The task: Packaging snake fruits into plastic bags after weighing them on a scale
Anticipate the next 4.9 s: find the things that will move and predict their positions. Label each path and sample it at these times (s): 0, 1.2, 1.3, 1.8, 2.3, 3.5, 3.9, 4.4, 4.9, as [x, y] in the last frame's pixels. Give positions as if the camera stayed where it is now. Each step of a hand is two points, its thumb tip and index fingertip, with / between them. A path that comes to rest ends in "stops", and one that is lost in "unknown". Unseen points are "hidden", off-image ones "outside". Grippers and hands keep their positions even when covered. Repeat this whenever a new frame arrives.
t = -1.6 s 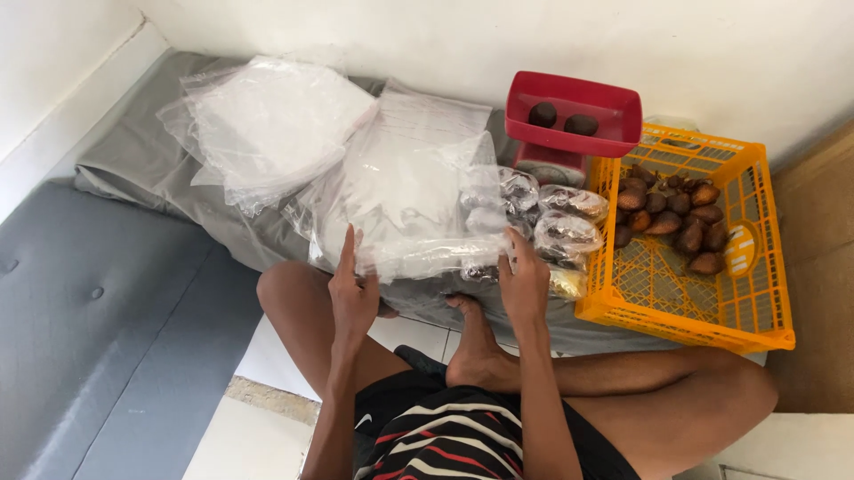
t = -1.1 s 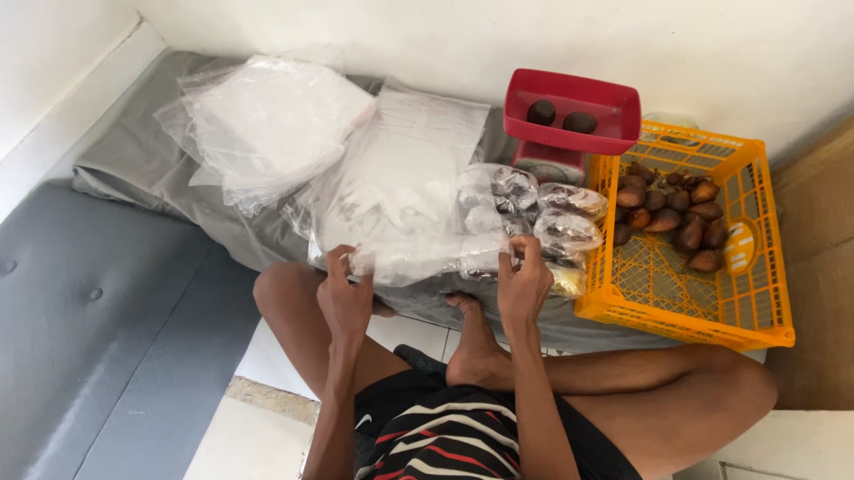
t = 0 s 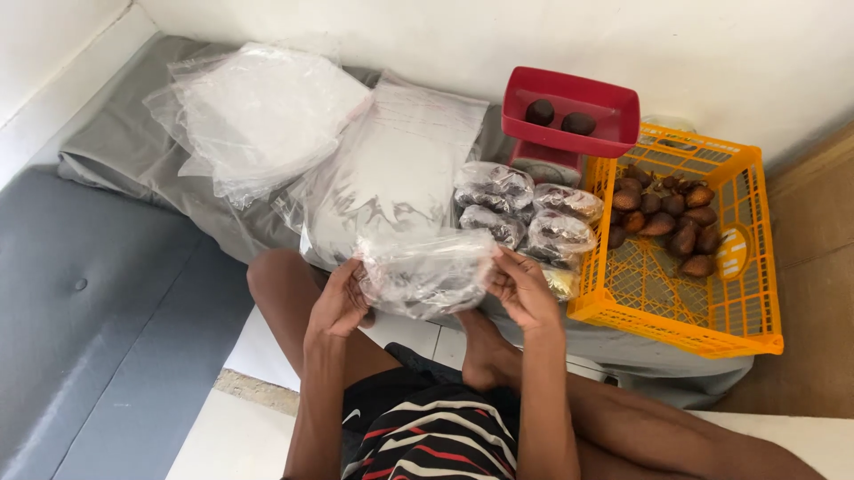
clear plastic bag: [427, 272] [416, 279] [420, 281] [433, 281] [440, 274] [446, 250] [433, 274] [427, 282] [426, 278]
left hand: [357, 257]/[362, 268] [362, 258]/[351, 260] [365, 257]/[354, 253] [374, 264]/[358, 223] [393, 283]/[360, 218] [380, 257]/[368, 237] [373, 259]/[383, 252] [344, 261]/[354, 273] [361, 262]/[346, 290]
right hand: [501, 259]/[495, 254] [476, 263]/[487, 240] [481, 270]/[475, 248] [504, 260]/[512, 234] [508, 277]/[518, 220] [516, 253]/[521, 231] [498, 255]/[496, 248] [507, 272]/[497, 272] [498, 258]/[508, 295]

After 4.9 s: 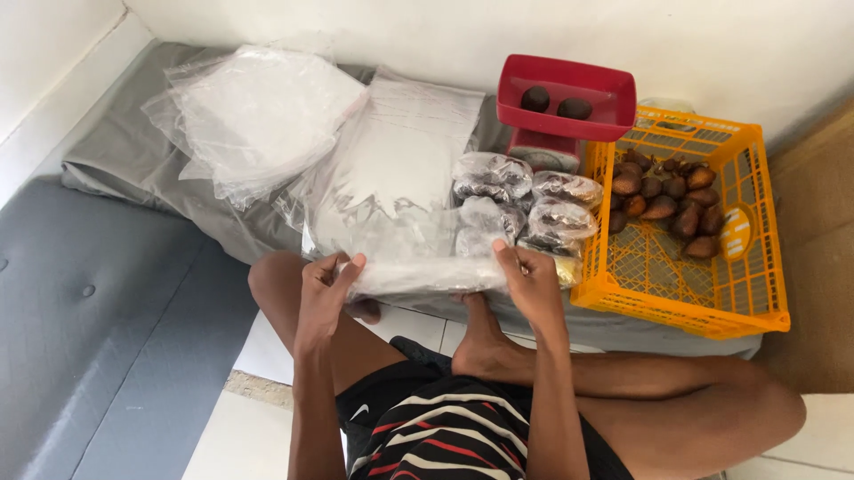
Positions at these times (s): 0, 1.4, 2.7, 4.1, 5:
clear plastic bag: [427, 271] [435, 277] [440, 241] [432, 278] [426, 265]
left hand: [362, 257]/[348, 285] [378, 274]/[347, 222] [368, 252]/[356, 234] [347, 264]/[352, 267] [359, 248]/[341, 247]
right hand: [497, 248]/[509, 284] [481, 278]/[521, 211] [513, 237]/[521, 222] [523, 261]/[516, 268] [485, 258]/[494, 227]

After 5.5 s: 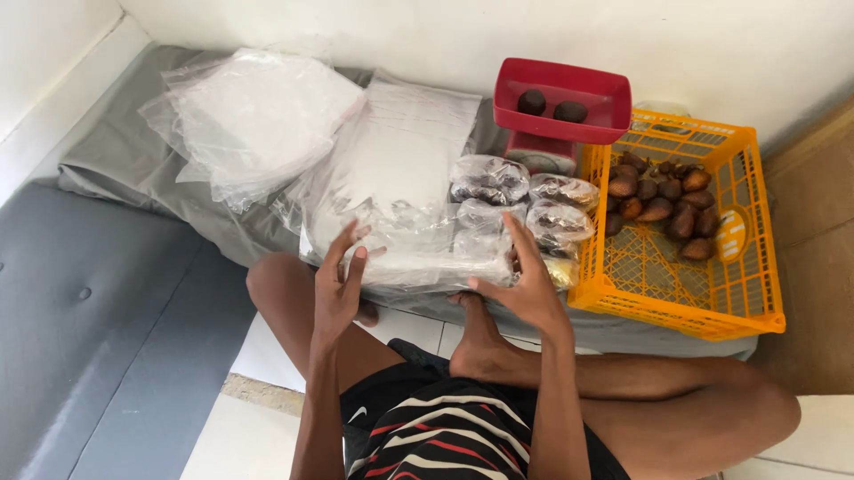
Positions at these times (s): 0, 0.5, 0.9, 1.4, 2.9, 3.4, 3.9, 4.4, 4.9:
clear plastic bag: [430, 267] [436, 257] [434, 235] [437, 236] [430, 280] [438, 273] [450, 261] [438, 258] [451, 257]
left hand: [363, 250]/[360, 219] [389, 269]/[338, 209] [356, 256]/[335, 233] [377, 253]/[365, 232] [365, 262]/[354, 264] [382, 263]/[384, 257] [381, 265]/[380, 233] [383, 267]/[346, 218] [407, 276]/[386, 225]
right hand: [469, 282]/[510, 212] [499, 253]/[511, 208] [508, 247]/[532, 217] [504, 242]/[516, 218] [500, 253]/[498, 244] [506, 262]/[498, 232] [513, 256]/[522, 215] [490, 263]/[532, 206] [503, 244]/[535, 209]

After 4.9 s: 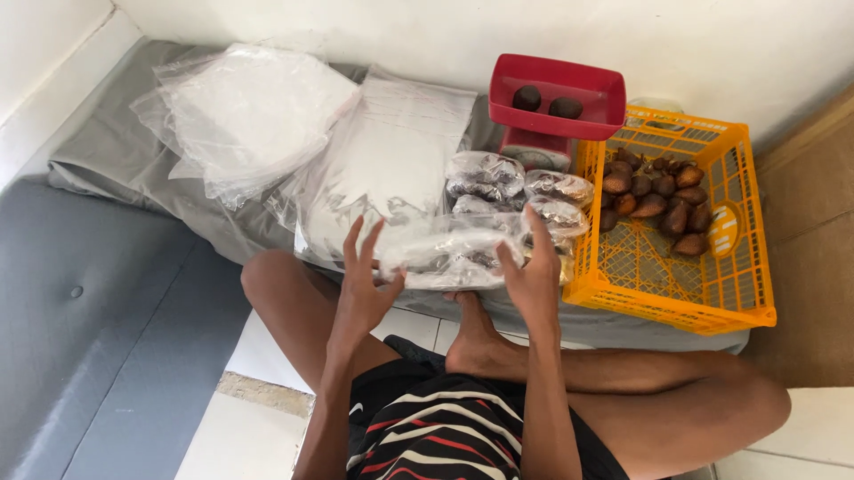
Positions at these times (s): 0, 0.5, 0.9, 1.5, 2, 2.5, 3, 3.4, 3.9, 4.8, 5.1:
clear plastic bag: [447, 253] [454, 259] [420, 258] [389, 234] [390, 226] [393, 225] [394, 227] [392, 220] [394, 223] stops
dark brown snake fruit: [526, 99] [526, 99] [526, 99] [526, 99] [526, 99] [525, 93] [540, 78] [445, 64] [375, 223] stops
left hand: [403, 273]/[382, 222] [401, 273]/[420, 270] [387, 275]/[398, 243] [357, 259]/[351, 214] [368, 244]/[351, 218] [373, 240]/[356, 213] [376, 242]/[356, 218] [373, 239]/[356, 217] [383, 248]/[360, 218] stops
right hand: [499, 241]/[530, 206] [507, 244]/[514, 249] [462, 287]/[461, 232] [494, 238]/[495, 205] [545, 91]/[552, 69] [526, 94]/[540, 80] [535, 81]/[550, 77] [459, 66]/[459, 48] [372, 231]/[380, 211] [445, 129]/[455, 129] [557, 96]/[579, 79]

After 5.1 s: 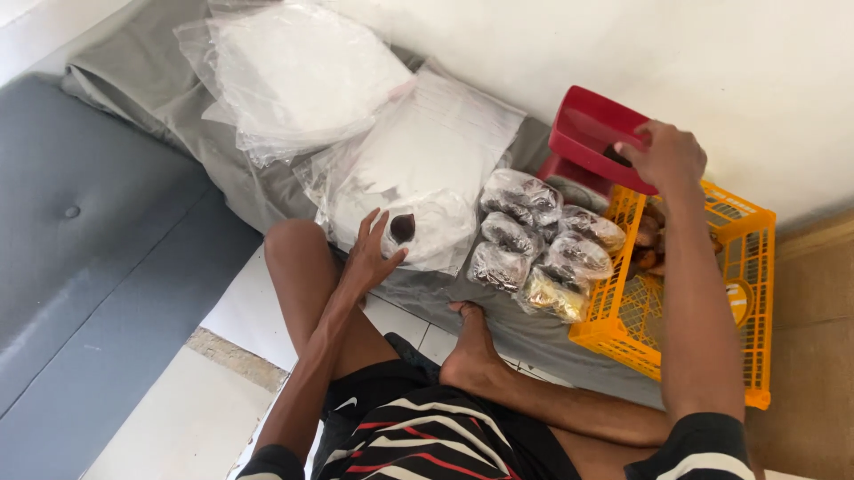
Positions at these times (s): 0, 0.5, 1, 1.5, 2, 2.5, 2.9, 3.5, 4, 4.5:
dark brown snake fruit: [618, 155] [622, 149] [635, 109] [447, 219] [426, 220] [427, 223] [427, 223] [434, 228] [431, 238] [428, 230]
left hand: [405, 249]/[388, 213] [406, 251]/[388, 213] [406, 251]/[388, 213] [405, 249]/[388, 210] [408, 249]/[393, 211] [397, 234]/[380, 214] [397, 236]/[373, 241] [399, 206]/[384, 203] [362, 196]/[357, 188] [370, 190]/[364, 193]
right hand: [614, 144]/[638, 133] [617, 157]/[630, 148] [616, 123]/[647, 88] [450, 232]/[446, 207] [422, 226]/[432, 206] [441, 209]/[449, 196] [459, 216]/[467, 210] [465, 216]/[475, 218] [488, 215]/[497, 214] [481, 218]/[484, 217]

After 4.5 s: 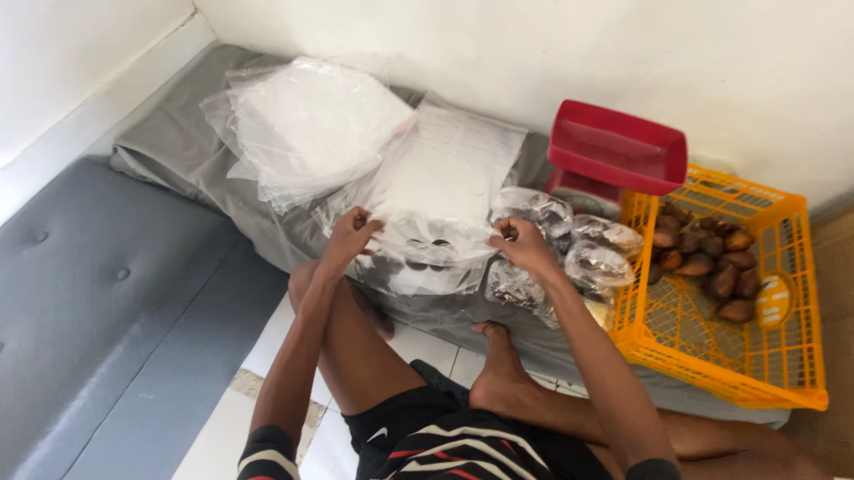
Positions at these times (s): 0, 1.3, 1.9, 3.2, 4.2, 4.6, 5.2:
clear plastic bag: [431, 248] [437, 243] [434, 242] [432, 227] [431, 234] [435, 239] [432, 246]
dark brown snake fruit: [416, 256] [422, 251] [419, 241] [415, 235] [422, 251] [419, 273] [420, 226]
dark brown snake fruit: [440, 255] [451, 254] [440, 242] [440, 247] [450, 254] [448, 274] [443, 229]
left hand: [381, 223]/[376, 226] [379, 217]/[368, 206] [400, 207]/[391, 216] [368, 198]/[361, 196] [351, 205]/[347, 197] [360, 185]/[361, 193] [389, 207]/[380, 220]
right hand: [490, 238]/[494, 236] [516, 233]/[519, 222] [471, 231]/[479, 231] [505, 217]/[511, 213] [520, 216]/[527, 215] [527, 208]/[527, 197] [488, 221]/[497, 232]

